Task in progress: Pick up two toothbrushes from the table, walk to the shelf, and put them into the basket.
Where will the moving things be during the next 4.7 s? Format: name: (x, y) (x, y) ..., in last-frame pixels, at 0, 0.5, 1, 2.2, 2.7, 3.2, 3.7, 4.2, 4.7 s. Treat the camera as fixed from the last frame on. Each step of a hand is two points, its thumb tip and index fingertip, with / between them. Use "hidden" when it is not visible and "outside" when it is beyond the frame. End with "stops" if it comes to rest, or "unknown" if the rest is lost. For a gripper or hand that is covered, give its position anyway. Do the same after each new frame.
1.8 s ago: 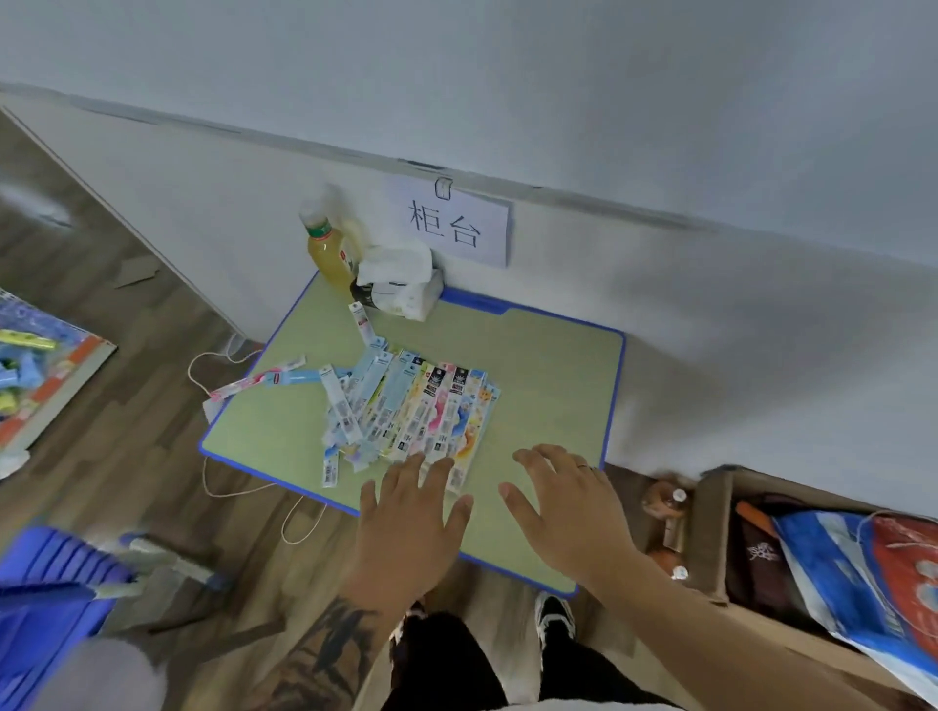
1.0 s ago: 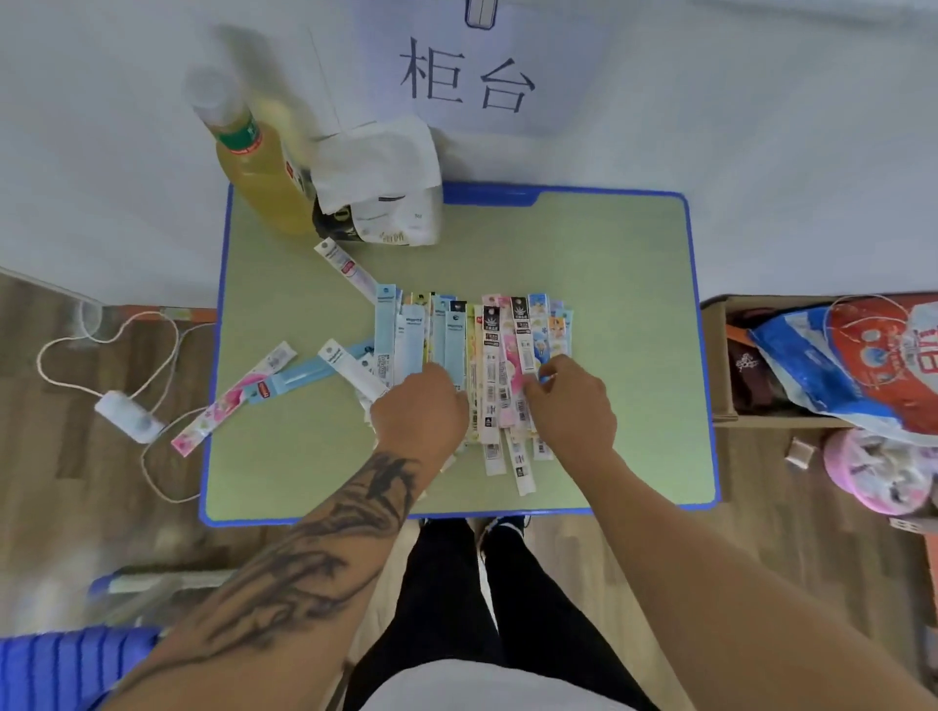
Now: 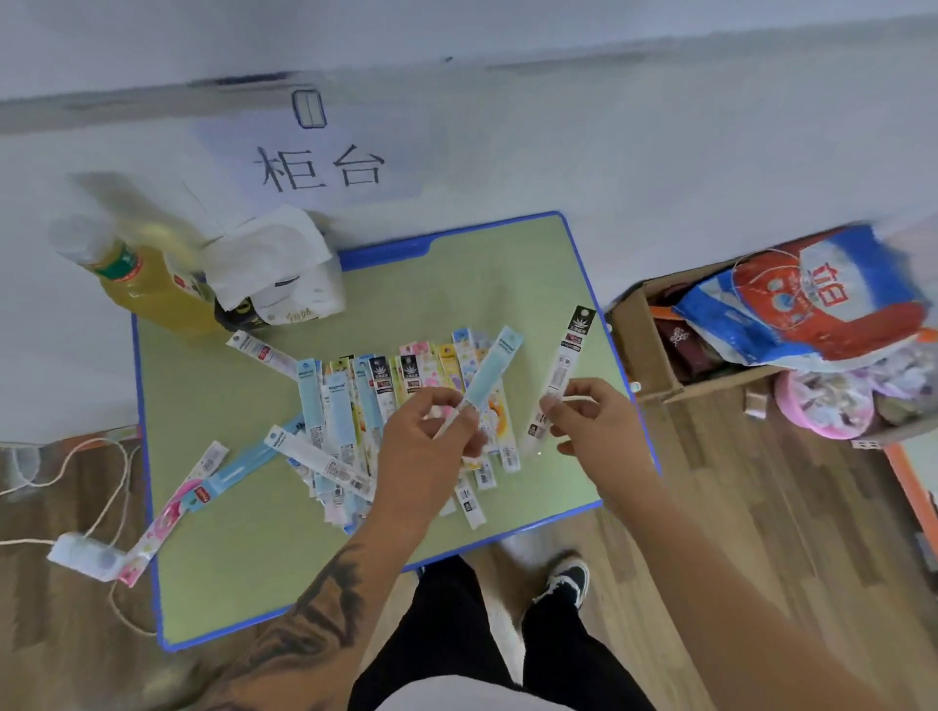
light blue toothbrush pack: (482, 381) outside outside outside outside outside outside outside outside
black and white toothbrush pack: (558, 380) outside outside outside outside outside outside hidden hidden
left hand: (469, 407)/(464, 405) outside outside outside outside outside outside outside outside
right hand: (544, 397)/(557, 398) outside outside outside outside outside outside unknown

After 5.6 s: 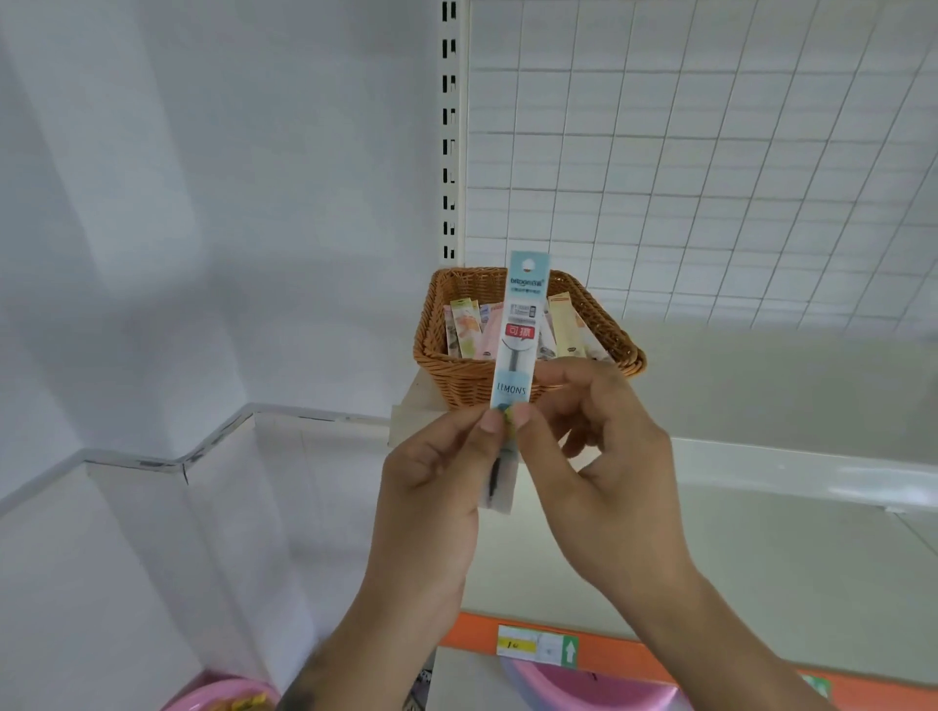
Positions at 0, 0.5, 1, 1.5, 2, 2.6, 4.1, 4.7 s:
light blue toothbrush pack: (514, 378) (498, 280) (476, 319) hidden hidden hidden hidden hidden
black and white toothbrush pack: (547, 311) (533, 333) hidden hidden hidden hidden hidden hidden
left hand: (497, 411)/(515, 396) (472, 493)/(442, 416) (468, 502)/(443, 421) (450, 591)/(422, 528) outside unknown
right hand: (515, 410)/(529, 379) (520, 266)/(508, 266) (486, 313)/(475, 309) (445, 566)/(442, 500) outside unknown

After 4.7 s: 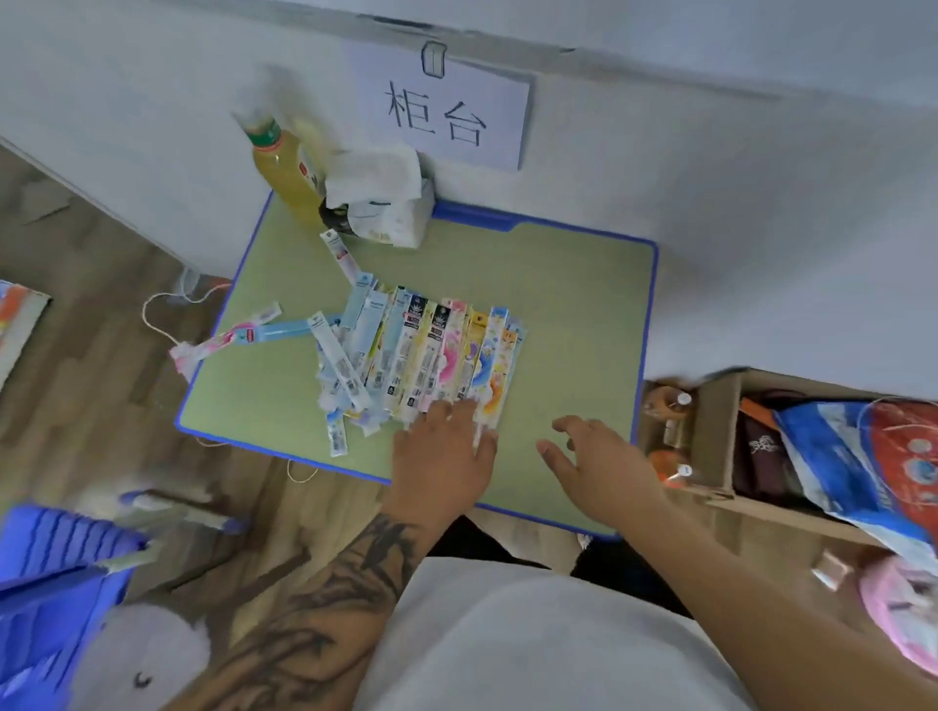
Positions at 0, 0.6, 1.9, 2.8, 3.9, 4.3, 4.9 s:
pink cartoon toothbrush pack: (448, 356) (453, 353) (869, 669) outside hidden hidden hidden
orange cartoon toothbrush pack: (497, 384) (496, 385) outside outside hidden hidden hidden
left hand: (490, 430)/(470, 399) (457, 367)/(431, 379) outside outside unknown
right hand: (541, 441)/(556, 429) (488, 391)/(506, 408) outside outside unknown

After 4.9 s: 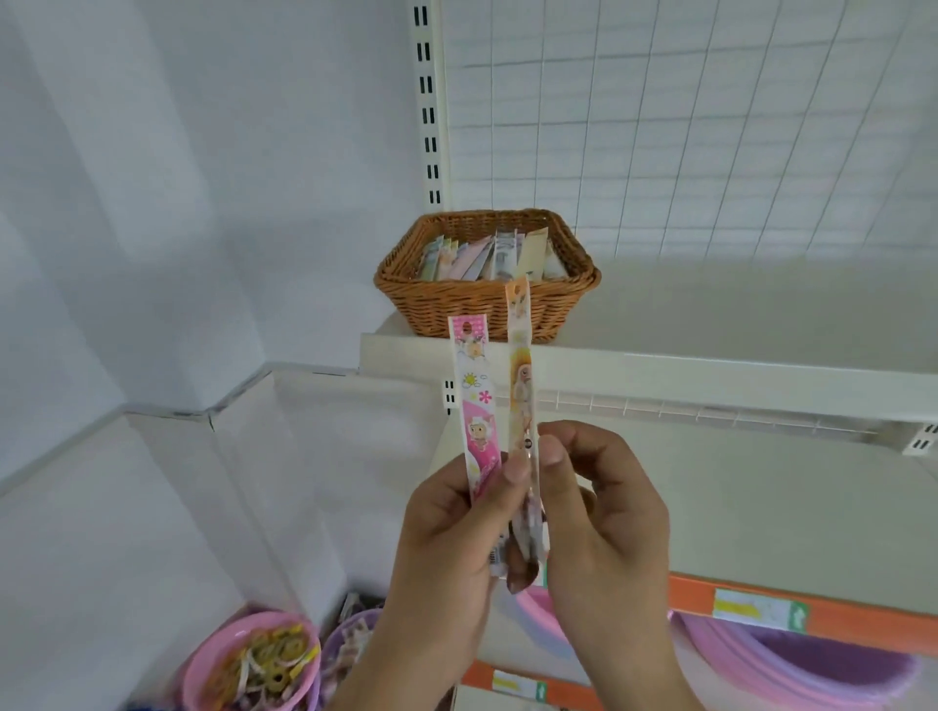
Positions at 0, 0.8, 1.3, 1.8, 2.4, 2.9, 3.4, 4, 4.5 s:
pink cartoon toothbrush pack: (479, 437) (430, 326) (424, 339) (434, 313) (406, 261) (446, 237) (425, 262) hidden hidden
orange cartoon toothbrush pack: (522, 422) (534, 171) (509, 251) (493, 246) (493, 246) hidden hidden hidden hidden
left hand: (529, 464)/(547, 478) (451, 333)/(469, 372) (423, 344)/(458, 370) (430, 341)/(463, 331) (408, 307)/(425, 304) (438, 440)/(417, 360) (444, 451)/(418, 367) outside/(326, 627) outside
right hand: (548, 442)/(538, 442) (558, 165)/(539, 149) (529, 220)/(524, 217) (445, 363)/(441, 343) (424, 313)/(414, 277) (456, 245)/(447, 249) (447, 228)/(438, 232) (402, 624)/(404, 572) outside

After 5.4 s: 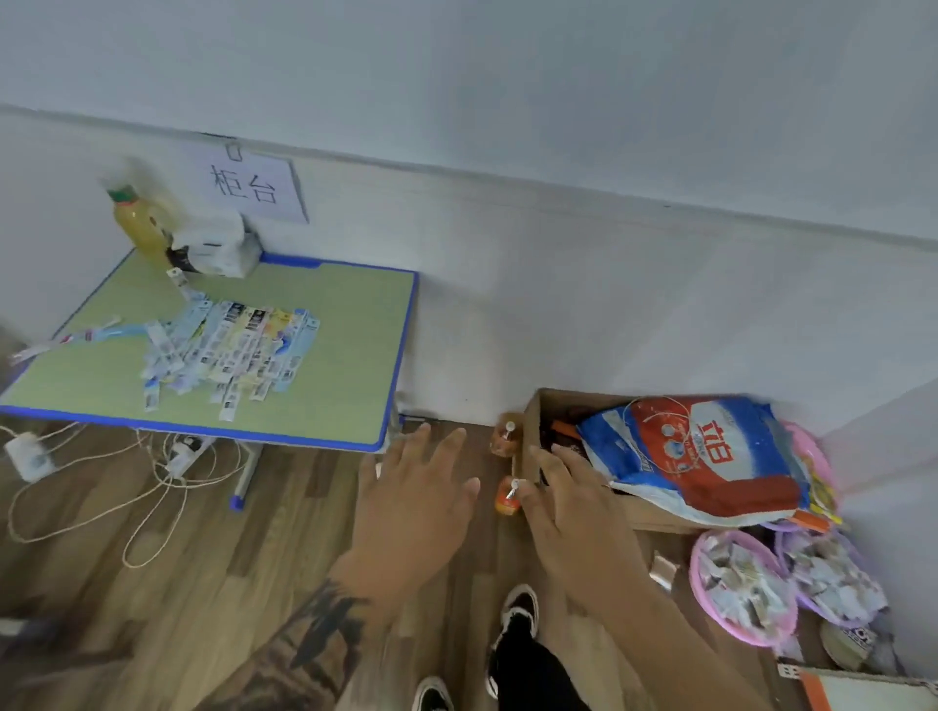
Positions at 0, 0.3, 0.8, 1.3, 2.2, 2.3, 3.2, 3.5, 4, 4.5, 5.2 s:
blue cartoon toothbrush pack: (281, 346) (281, 346) (281, 346) (281, 346) (285, 337) (283, 335) (353, 374) (452, 481) outside outside outside
light blue toothbrush pack: (298, 353) (298, 353) (298, 353) (298, 353) (305, 357) (305, 357) (366, 393) (473, 534) outside outside outside
left hand: (473, 472)/(456, 421) (357, 441)/(338, 400) (277, 358)/(259, 333) (264, 362)/(258, 350) (267, 354)/(267, 356) (266, 349)/(262, 353) (334, 397)/(336, 365) (429, 505)/(442, 493) outside outside outside
right hand: (525, 480)/(532, 444) (400, 438)/(407, 408) (311, 356)/(315, 338) (294, 358)/(308, 358) (300, 367)/(300, 374) (302, 366)/(300, 369) (351, 401)/(359, 408) (437, 547)/(444, 547) outside outside outside

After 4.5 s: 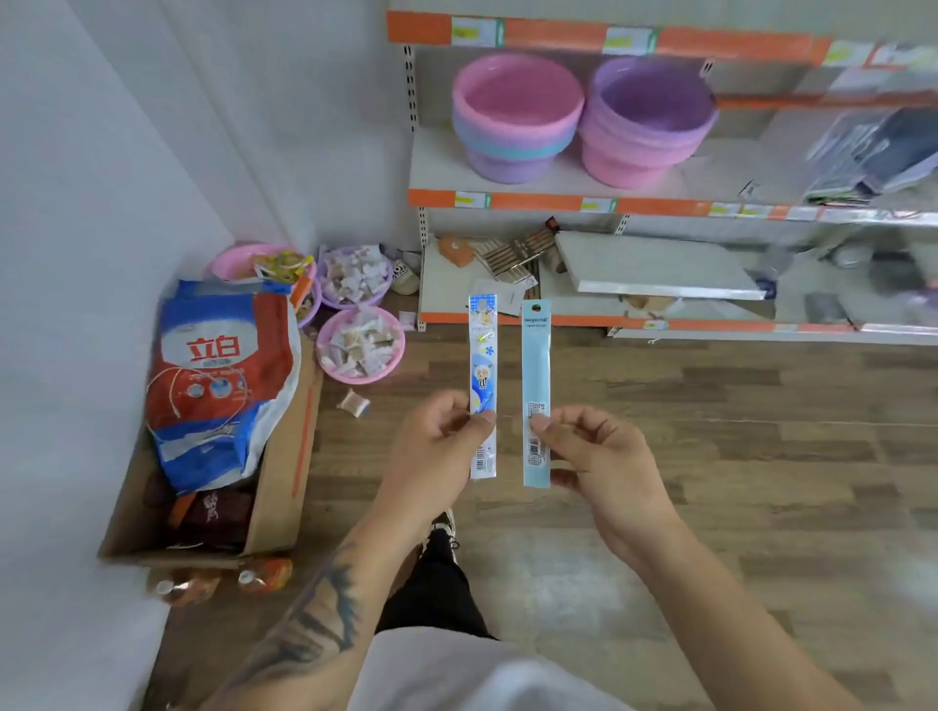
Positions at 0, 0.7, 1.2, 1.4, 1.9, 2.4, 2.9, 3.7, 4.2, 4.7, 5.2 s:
blue cartoon toothbrush pack: (482, 386) (450, 150) outside outside outside outside outside outside outside outside outside
light blue toothbrush pack: (536, 393) (489, 134) outside outside outside outside outside outside outside hidden hidden
left hand: (489, 413)/(493, 415) (438, 183)/(446, 182) outside outside outside outside outside outside outside outside outside
right hand: (535, 420)/(535, 428) (497, 167)/(489, 170) outside outside outside outside outside outside outside outside outside

